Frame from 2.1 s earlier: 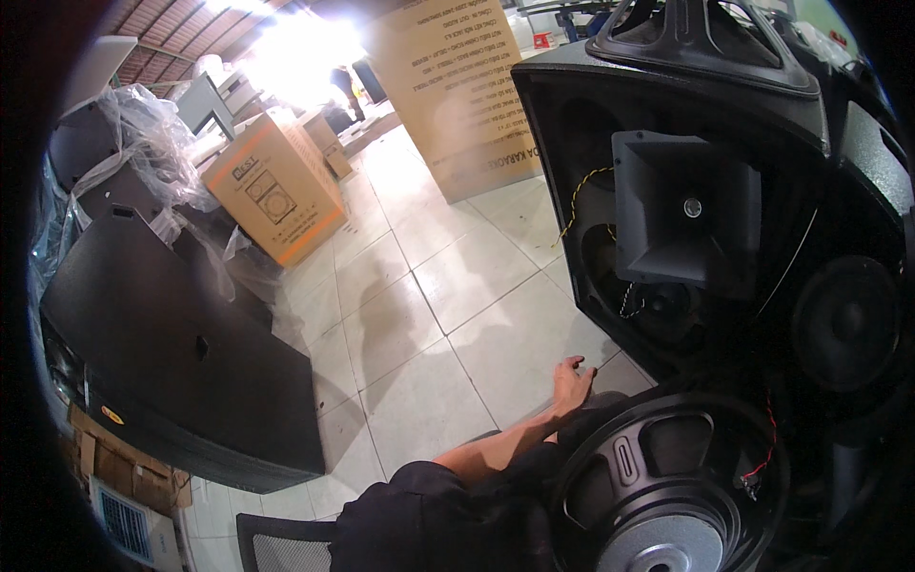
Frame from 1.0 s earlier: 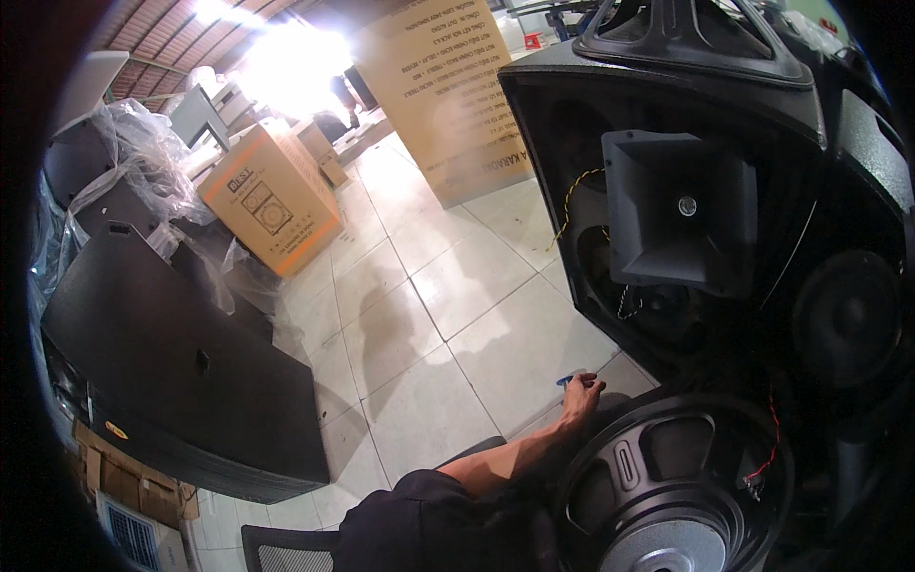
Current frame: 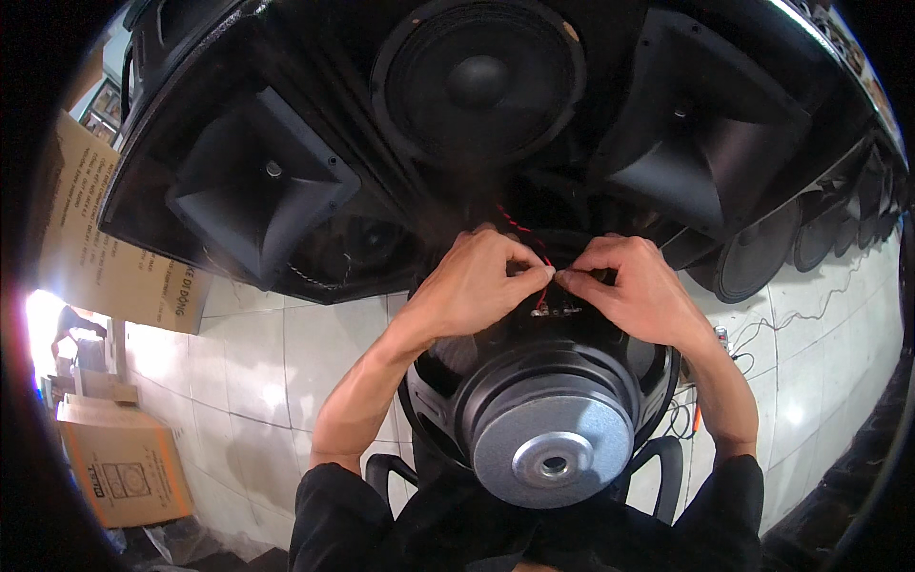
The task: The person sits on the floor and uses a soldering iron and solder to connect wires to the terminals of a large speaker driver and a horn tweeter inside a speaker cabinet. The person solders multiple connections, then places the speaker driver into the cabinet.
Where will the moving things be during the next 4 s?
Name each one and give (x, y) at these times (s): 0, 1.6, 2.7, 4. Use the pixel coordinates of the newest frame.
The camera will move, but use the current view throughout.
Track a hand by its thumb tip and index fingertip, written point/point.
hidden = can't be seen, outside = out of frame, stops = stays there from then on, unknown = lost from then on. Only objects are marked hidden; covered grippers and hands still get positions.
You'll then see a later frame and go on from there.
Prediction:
large black woofer driver: (543, 372) (535, 372) (619, 363) (547, 293)
red and black twisted wire: (543, 260) (507, 255) hidden hidden
left hand: (542, 279)/(532, 274) (552, 522)/(569, 455) (510, 456)/(456, 327) (489, 416)/(521, 415)
right hand: (575, 283)/(576, 276) (680, 297)/(680, 301) (789, 140)/(785, 179) (591, 171)/(609, 178)

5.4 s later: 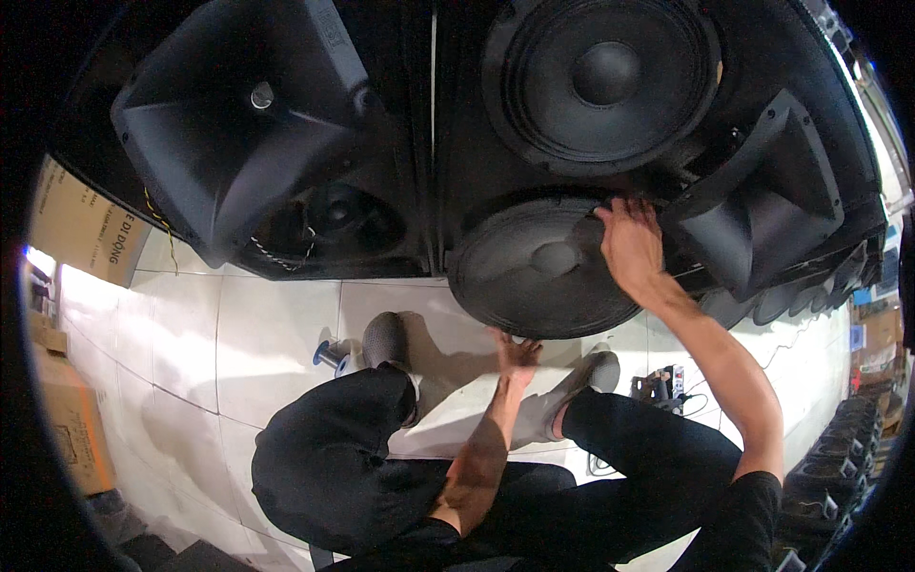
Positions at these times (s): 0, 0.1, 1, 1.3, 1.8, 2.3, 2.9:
large black woofer driver: (552, 263) (553, 264) (555, 239) (553, 235) (563, 238) (565, 238) (571, 238)
left hand: (488, 328)/(511, 320) (492, 331)/(514, 327) (548, 326)/(556, 325) (568, 336)/(565, 332) (361, 476)/(338, 433) (326, 451)/(329, 411) (314, 448)/(318, 408)
right hand: (605, 221)/(610, 210) (607, 220)/(615, 212) (559, 329)/(557, 315) (550, 311)/(543, 296) (548, 312)/(539, 296) (556, 317)/(547, 304) (554, 324)/(545, 309)

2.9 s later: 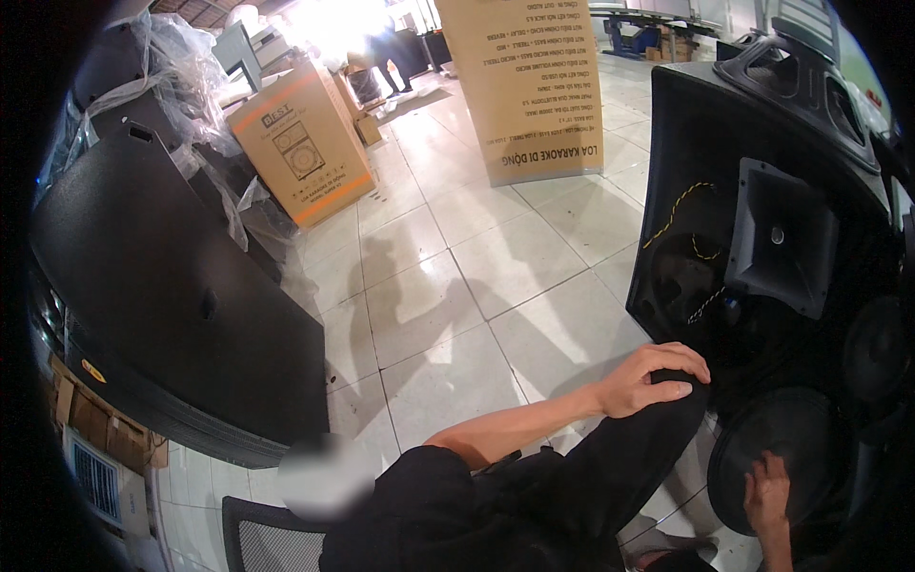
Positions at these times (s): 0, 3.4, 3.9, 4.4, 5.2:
orange soldering iron with stand and power strip: hidden outside outside (644, 535) (668, 512)
right hand: (751, 482)/(757, 467) outside outside (607, 554)/(625, 566) (794, 221)/(797, 179)

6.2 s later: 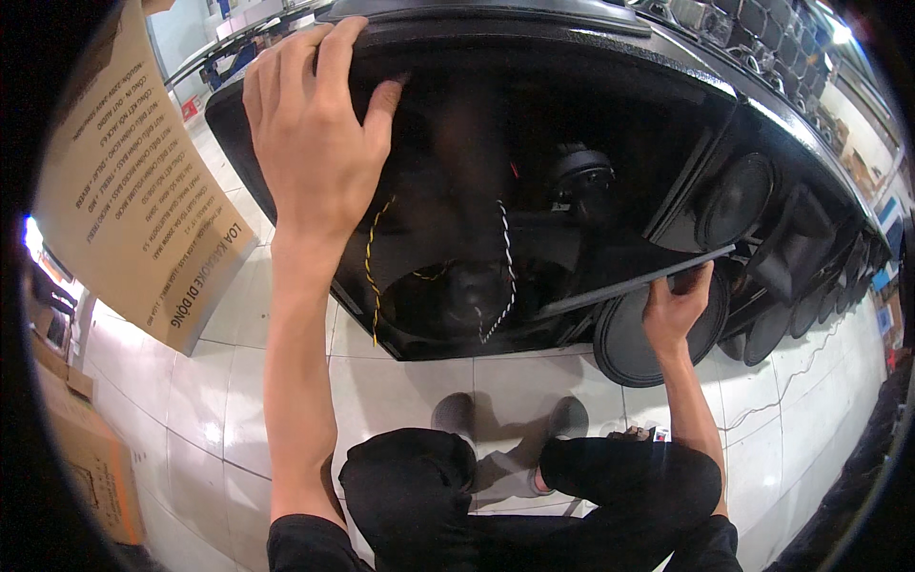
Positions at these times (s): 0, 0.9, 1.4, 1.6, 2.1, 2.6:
black horn tweeter: (600, 243) (576, 280) (564, 283) (558, 286) stops
left hand: (389, 77)/(366, 24) (382, 78)/(358, 21) (381, 76)/(355, 18) (381, 76)/(350, 19) stops
right hand: (650, 263)/(676, 252) (634, 327)/(637, 309) (629, 328)/(630, 312) (621, 332)/(623, 313) (621, 327)/(622, 309) (628, 325)/(628, 303)

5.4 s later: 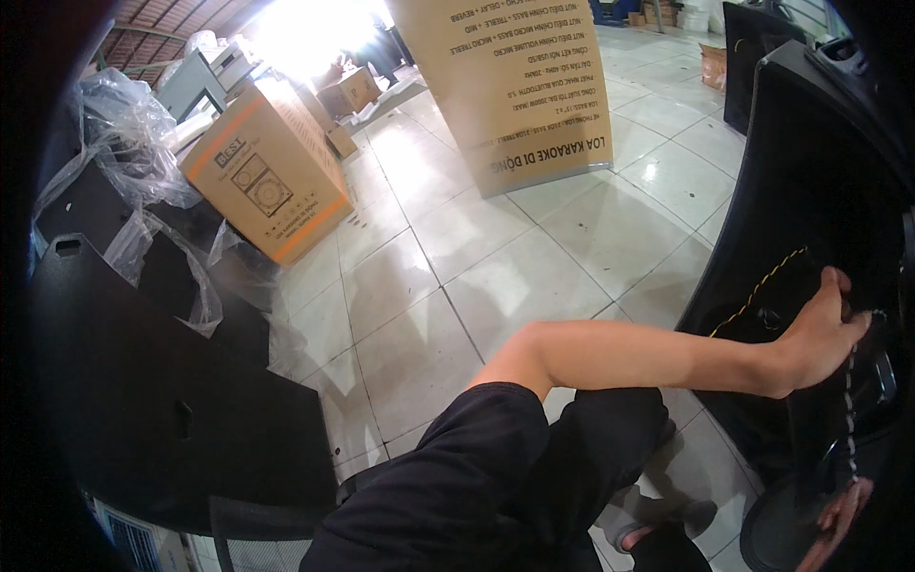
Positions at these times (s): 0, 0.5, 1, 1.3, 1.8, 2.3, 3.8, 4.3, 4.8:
black horn tweeter: hidden hidden (862, 458) (854, 433) stops
black and white twisted wire: (849, 400) hidden (865, 428) (859, 341) (835, 431) (834, 448) (873, 427) (864, 423) (867, 408)
left hand: (855, 309)/(846, 293) (845, 478)/(851, 464) (864, 432)/(867, 423) (851, 366)/(865, 361) (835, 447)/(842, 434) (835, 455)/(838, 455) (860, 432)/(854, 427) (853, 434)/(862, 415) (874, 401)/(875, 395)

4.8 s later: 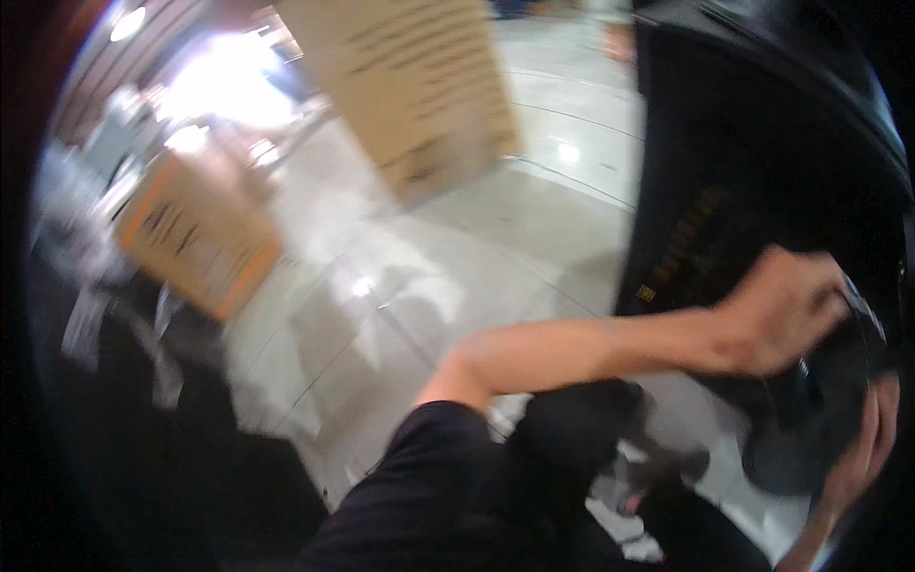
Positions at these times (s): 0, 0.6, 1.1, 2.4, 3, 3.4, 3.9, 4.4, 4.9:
black and white twisted wire: (834, 321) (837, 302) (815, 324) (804, 254) (805, 315) (811, 322) (803, 284) (807, 264) (798, 291)
left hand: (833, 311)/(832, 305) (808, 304)/(819, 288) (786, 297)/(804, 290) (788, 227)/(785, 231) (767, 273)/(799, 261) (812, 332)/(806, 326) (801, 281)/(802, 271) (773, 245)/(771, 242) (772, 284)/(759, 262)
right hand: (867, 395)/(862, 387) (870, 379)/(866, 370) (856, 395)/(857, 386) (868, 389)/(863, 387) (851, 379)/(849, 372) (847, 352)/(842, 342) (831, 326)/(825, 321) (879, 299)/(879, 290) (863, 307)/(862, 301)

